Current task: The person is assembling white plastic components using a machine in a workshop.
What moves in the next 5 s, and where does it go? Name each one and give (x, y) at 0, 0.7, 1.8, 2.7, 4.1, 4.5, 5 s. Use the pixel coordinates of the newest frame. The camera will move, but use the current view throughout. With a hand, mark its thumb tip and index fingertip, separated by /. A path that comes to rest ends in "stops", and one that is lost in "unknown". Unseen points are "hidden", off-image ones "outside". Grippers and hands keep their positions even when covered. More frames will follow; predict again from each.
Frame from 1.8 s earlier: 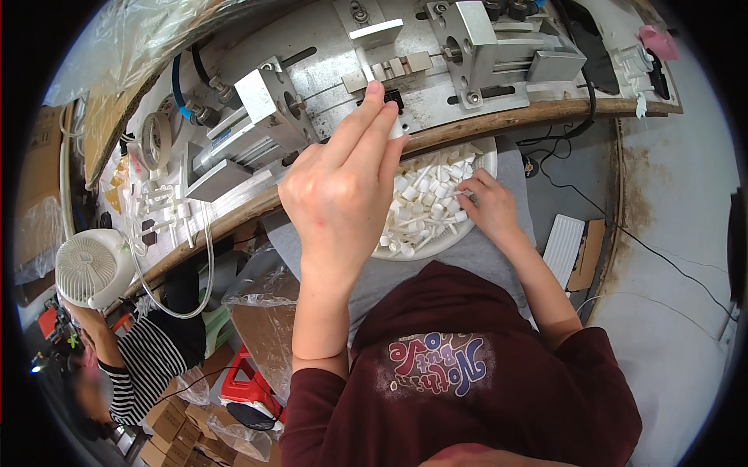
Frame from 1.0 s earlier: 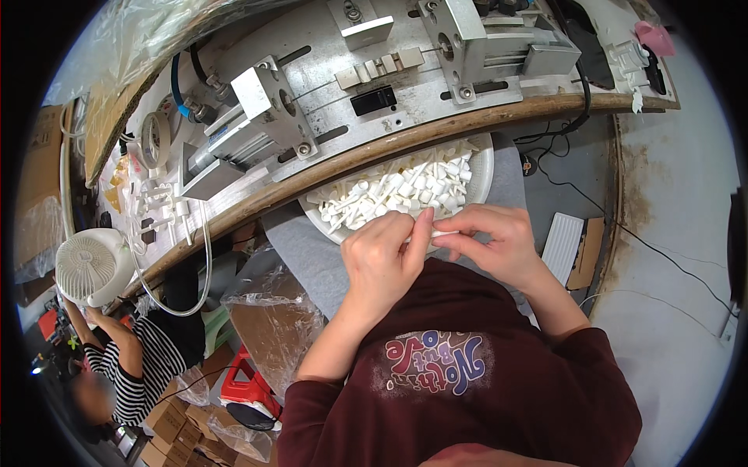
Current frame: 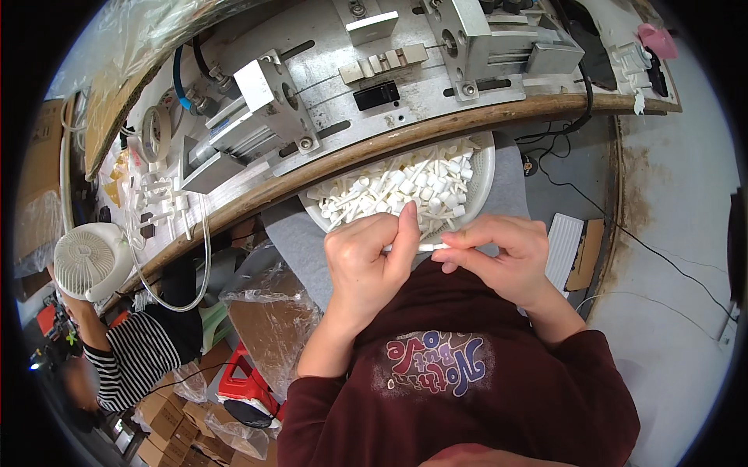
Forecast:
white plastic applicator cap: (425, 248) (427, 224) (389, 112) (424, 147) (394, 75) (283, 136) (233, 168)
white plastic applicator cap: hidden hidden hidden hidden (484, 235) (395, 93) (365, 61)
white plastic applicator cap: hidden hidden hidden hidden (500, 181) (268, 197) (279, 204)
left hand: (410, 209)/(397, 245) (416, 253)/(410, 219) (389, 132)/(383, 106) (425, 185)/(409, 146) (415, 135)/(493, 75) (288, 157)/(309, 157) (212, 184)/(299, 200)
right hand: (438, 255)/(446, 246) (465, 211)/(463, 182) (419, 448)/(378, 457) unknown

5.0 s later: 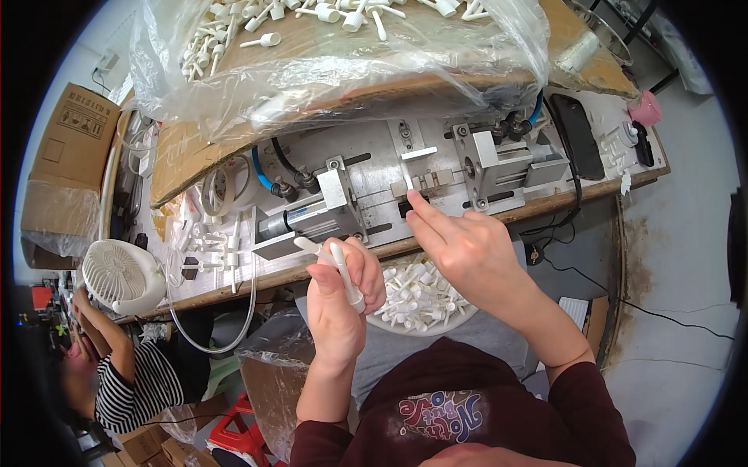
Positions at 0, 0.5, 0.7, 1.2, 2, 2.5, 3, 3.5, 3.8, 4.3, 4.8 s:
white plastic applicator cap: (316, 249) (351, 242) (382, 241) (381, 255) (424, 278) (416, 253) (417, 199) (410, 211) (432, 249) hidden hidden
white plastic applicator cap: (409, 181) (412, 209) (412, 209) hidden hidden hidden hidden hidden hidden hidden hidden
white plastic applicator cap: (347, 280) (374, 275) (400, 254) (410, 188) (413, 198) hidden hidden hidden hidden hidden hidden
left hand: (303, 257)/(356, 279) (314, 247)/(383, 263) (340, 251)/(411, 250) (397, 286)/(375, 223) (419, 317)/(419, 292) (419, 295)/(416, 270) (423, 237)/(419, 216) (419, 233)/(413, 215) (438, 277)/(433, 256) unknown
right hand: (437, 242)/(422, 218) (430, 280)/(412, 250) (416, 315)/(402, 294) (439, 243)/(429, 226) (433, 227)/(411, 227) (435, 237)/(420, 236) (448, 373)/(414, 377) (482, 466)/outside outside (503, 430)/(491, 427) (470, 456)/(458, 449)

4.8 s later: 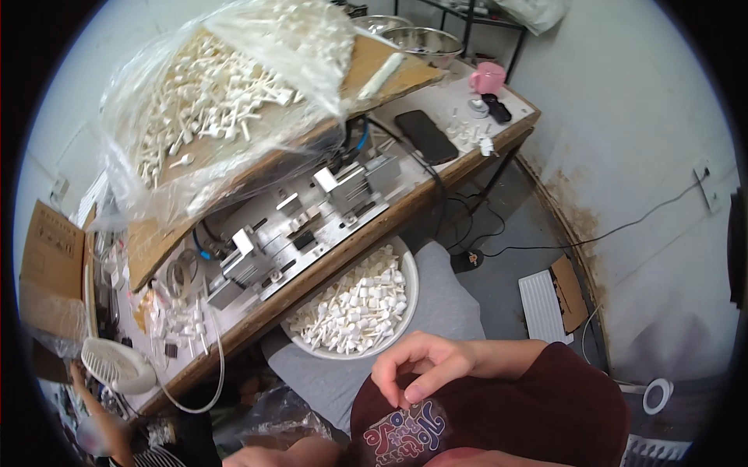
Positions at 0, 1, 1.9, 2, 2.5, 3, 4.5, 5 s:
white plastic applicator cap: hidden hidden hidden hidden hidden hidden (310, 252) (302, 238)
white plastic applicator cap: hidden hidden hidden hidden hidden (255, 134) (292, 245) (348, 233)
left hand: outside outside/(334, 440) (378, 352)/(376, 342) (378, 352)/(375, 343) (375, 359)/(372, 350) (380, 352)/(379, 341) (329, 276)/(307, 252) (322, 262)/(313, 248)
right hand: (407, 400)/(395, 399) (299, 184)/(293, 176) (247, 115)/(267, 83) (239, 131)/(257, 96) (250, 153)/(245, 126) (250, 148)/(248, 137) (323, 255)/(301, 234) (345, 266)/(339, 240)

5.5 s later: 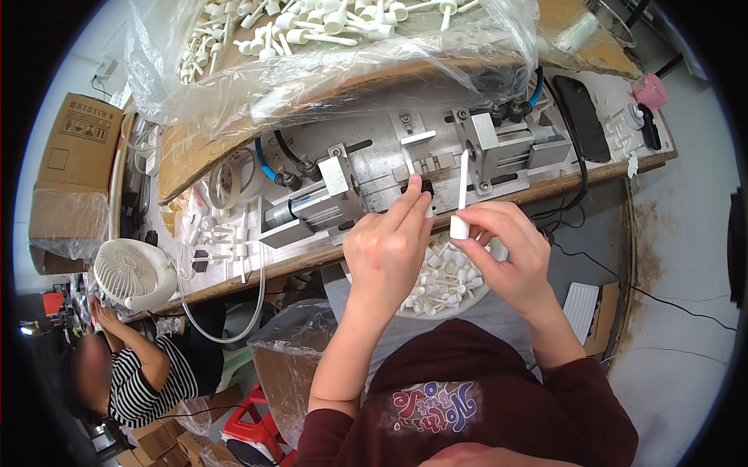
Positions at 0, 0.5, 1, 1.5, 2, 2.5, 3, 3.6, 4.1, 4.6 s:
white plastic applicator cap: (415, 179) (422, 203) hidden hidden hidden hidden hidden hidden hidden hidden
white plastic applicator cap: (462, 201) (435, 191) (412, 169) (418, 193) hidden hidden hidden hidden hidden hidden
white plastic applicator cap: hidden hidden (357, 22) (342, 72) (417, 191) (416, 176) (417, 177) (424, 209) (423, 239) (415, 181)
white plastic applicator cap: hidden hidden hidden hidden hidden hidden hidden outside (432, 158) (470, 158)
white plastic applicator cap: hidden hidden hidden hidden hidden hidden hidden hidden (414, 97) (465, 102)
white plastic applicator cap: hidden hidden hidden hidden hidden hidden (323, 3) outside (463, 75) (514, 91)
white plastic applicator cap: hidden hidden hidden hidden hidden hidden hidden hidden (472, 107) (512, 121)
left hand: (424, 221)/(421, 198) (363, 120)/(352, 94) (357, 35)/(351, 14) (350, 110)/(350, 71) (421, 229)/(422, 208) (424, 219)/(423, 197) (423, 219)/(422, 198) (433, 242)/(427, 211) (429, 277)/(421, 235) (427, 223)/(427, 199)
right hand: (460, 242)/(462, 217) (456, 228)/(448, 209) (440, 220)/(433, 210) (423, 203)/(425, 187) (339, 20)/(343, 8) (350, 38)/(338, 23) (350, 18)/(338, 10) outside (441, 122)/(430, 115) (489, 122)/(475, 110)

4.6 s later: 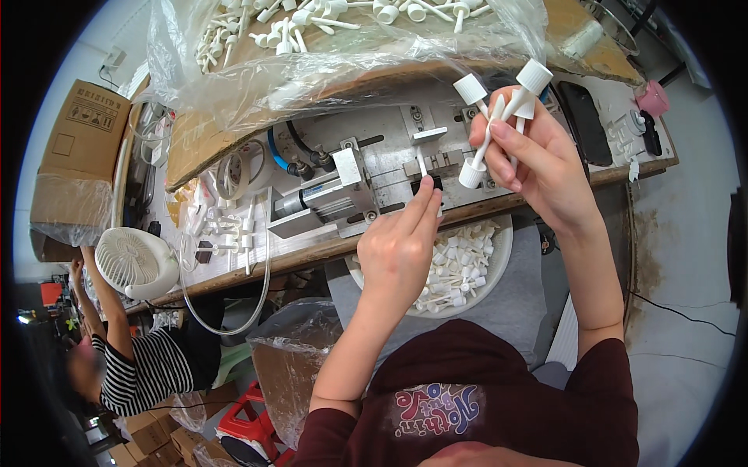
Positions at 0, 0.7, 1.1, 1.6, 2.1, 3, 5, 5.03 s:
white plastic applicator cap: (482, 152) (475, 198) (444, 208) (426, 173) (427, 185) hidden hidden hidden
white plastic applicator cap: (477, 99) (468, 145) (481, 140) (483, 167) (463, 235) (426, 176) hidden hidden
white plastic applicator cap: (524, 91) (511, 130) (519, 127) (517, 145) (485, 201) (520, 178) (426, 181) (426, 181)
white plastic applicator cap: (521, 119) (509, 162) (521, 159) (523, 180) (503, 224) (539, 214) (509, 259) (507, 259)
left hand: (434, 218)/(435, 195) (464, 237)/(458, 204) (448, 247)/(448, 221) (438, 213)/(434, 192) (452, 234)/(459, 212) (437, 213)/(434, 192) (456, 244)/(456, 213) (466, 260)/(467, 226)
right hand: (500, 118)/(486, 107) (495, 163)/(482, 150) (503, 157)/(490, 153) (508, 174)/(492, 171) (489, 235)/(481, 237) (510, 198)/(506, 187) (496, 213)/(495, 176) (496, 213)/(494, 175)

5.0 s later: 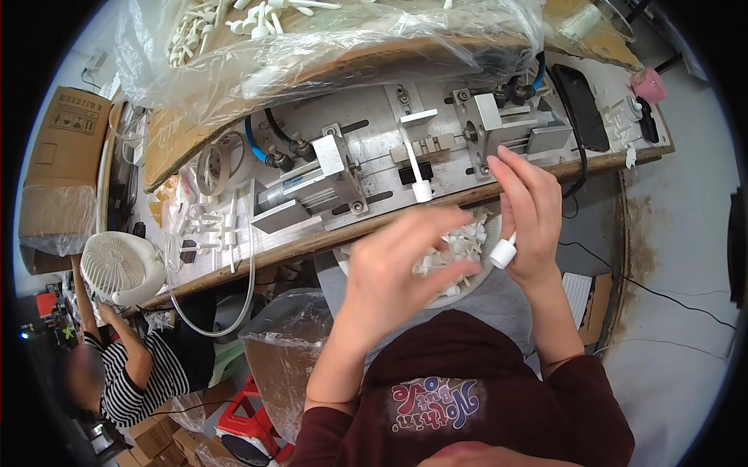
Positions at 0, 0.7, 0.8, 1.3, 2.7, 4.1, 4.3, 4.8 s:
white plastic applicator cap: (505, 250) (388, 223) (407, 226) (412, 228) (419, 218) (417, 165) stops
left hand: (461, 252)/(462, 216) (403, 259)/(393, 234) (413, 264)/(409, 241) (416, 268)/(416, 244) (418, 258)/(421, 233) (427, 202)/(425, 178) stops
right hand: (492, 201)/(491, 161) outside outside outside outside (464, 458)/(417, 441) (475, 445)/(435, 436) (471, 415)/(436, 410)

